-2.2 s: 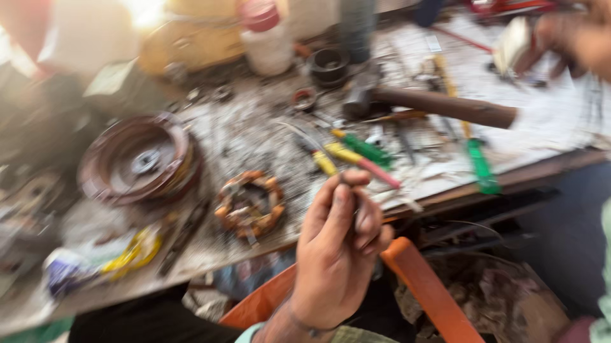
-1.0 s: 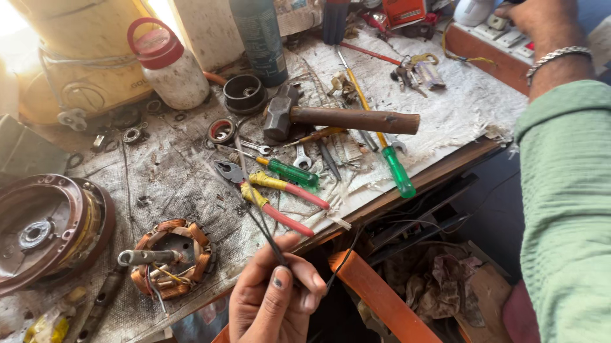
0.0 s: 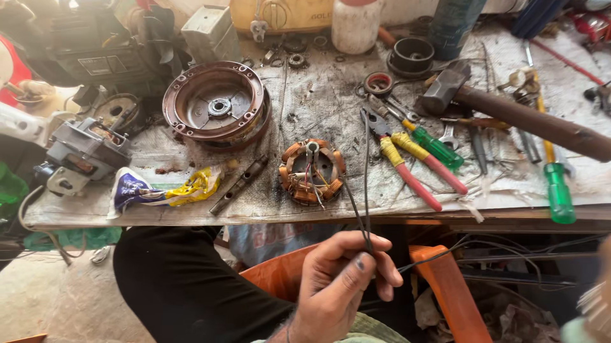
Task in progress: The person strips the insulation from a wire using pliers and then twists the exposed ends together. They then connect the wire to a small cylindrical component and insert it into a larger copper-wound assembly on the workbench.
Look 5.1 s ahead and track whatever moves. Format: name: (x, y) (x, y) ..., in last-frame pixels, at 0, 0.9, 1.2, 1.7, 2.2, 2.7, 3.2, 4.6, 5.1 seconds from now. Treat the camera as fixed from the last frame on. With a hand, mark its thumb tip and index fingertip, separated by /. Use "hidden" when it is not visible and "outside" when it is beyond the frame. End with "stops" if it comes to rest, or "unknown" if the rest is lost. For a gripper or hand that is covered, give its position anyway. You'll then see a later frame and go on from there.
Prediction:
black test lead wire: (359, 221) (329, 201) (307, 194) (300, 201) (306, 189) (282, 198) stops
black test lead wire: (368, 212) (379, 194) (413, 183) (405, 185) (380, 175) (393, 198) (387, 197) (396, 188) (387, 186)
left hand: (364, 257)/(383, 243) (342, 215)/(344, 212) (303, 218)/(305, 212) (286, 227)/(282, 212) (292, 214)/(290, 201) (262, 213)/(262, 205) (262, 210)/(263, 203) stops
right hand: (518, 236)/(515, 209) (375, 232)/(368, 218) (424, 212)/(409, 195) (417, 201)/(410, 198) (395, 193)/(391, 187) (418, 205)/(405, 203) (414, 203)/(401, 198) (423, 192)/(412, 197) (410, 189)/(402, 195)

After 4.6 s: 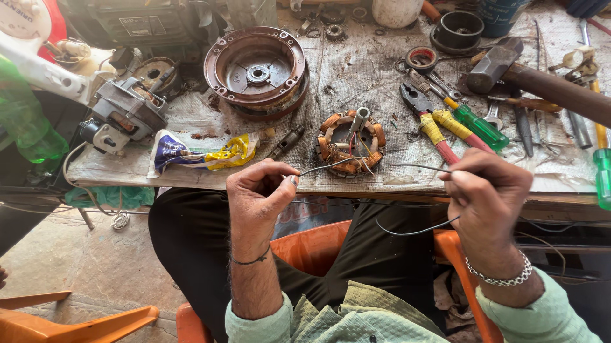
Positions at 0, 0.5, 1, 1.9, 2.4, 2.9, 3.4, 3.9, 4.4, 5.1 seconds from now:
black test lead wire: (432, 168) (421, 167) (419, 165) (420, 166) (420, 167) (415, 166) stops
right hand: (461, 173)/(448, 178) (446, 170)/(436, 176) (442, 167)/(435, 171) (442, 170)/(434, 174) (444, 171)/(435, 175) (436, 170)/(430, 173) stops

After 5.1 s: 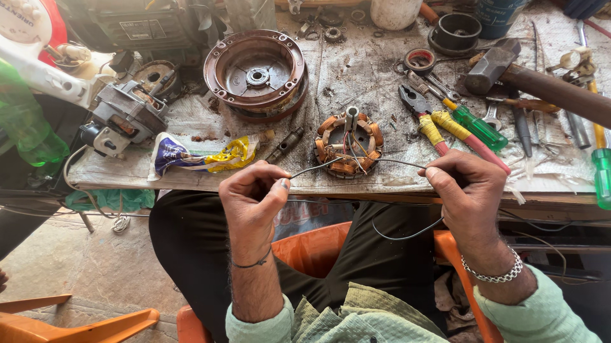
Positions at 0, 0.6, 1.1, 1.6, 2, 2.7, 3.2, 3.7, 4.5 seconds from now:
black test lead wire: (305, 171) (308, 171) (309, 171) (296, 139) (315, 143) stops
black test lead wire: (411, 165) (415, 170) (413, 165) (416, 142) (400, 143) (418, 163) (404, 175) (416, 161) (411, 166)
left hand: (286, 182)/(288, 175) (290, 181)/(292, 176) (290, 180)/(291, 176) (280, 160)/(279, 153) (301, 162)/(301, 156) (304, 167)/(303, 159) (305, 167)/(303, 160) unknown
right hand: (431, 169)/(427, 173) (438, 174)/(430, 180) (434, 171)/(428, 173) (436, 153)/(430, 155) (419, 150)/(418, 152) (444, 168)/(432, 166) (432, 179)/(422, 177) (446, 164)/(433, 167) (436, 167)/(425, 169)

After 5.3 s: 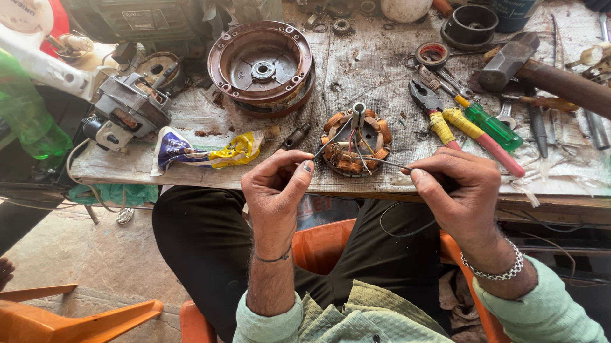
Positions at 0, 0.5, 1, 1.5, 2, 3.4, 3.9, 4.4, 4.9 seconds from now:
black test lead wire: (325, 146) (324, 146) (324, 146) (324, 146) (323, 146) (310, 172) (312, 167) stops
black test lead wire: (397, 166) (391, 168) (428, 173) (425, 179) (417, 180) (423, 164) (424, 166) (422, 165) (418, 162)
left hand: (311, 166)/(311, 157) (311, 165)/(310, 158) (312, 165)/(310, 158) (311, 167)/(309, 158) (309, 167)/(308, 159) (289, 181)/(290, 176) (293, 176)/(295, 173) stops
right hand: (420, 171)/(414, 170) (413, 174)/(409, 171) (458, 180)/(445, 177) (453, 187)/(441, 180) (447, 184)/(434, 178) (449, 167)/(438, 174) (453, 173)/(442, 173) (451, 171)/(438, 175) (445, 166)/(434, 174)

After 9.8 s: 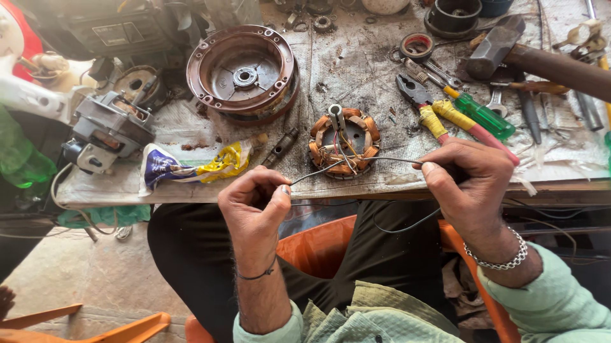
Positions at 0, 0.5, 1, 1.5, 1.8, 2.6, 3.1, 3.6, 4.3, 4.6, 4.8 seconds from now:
left hand: (287, 188)/(288, 183) (283, 188)/(284, 183) (284, 189)/(284, 184) (285, 194)/(285, 188) (284, 198)/(284, 192) (271, 189)/(279, 179) (278, 191)/(283, 181) stops
right hand: (432, 164)/(425, 166) (433, 169)/(428, 168) (440, 166)/(434, 169) (439, 171)/(432, 172) (438, 173)/(432, 171) (435, 170)/(428, 170) (445, 172)/(435, 169) (442, 172)/(435, 169) (445, 173)/(436, 169) stops

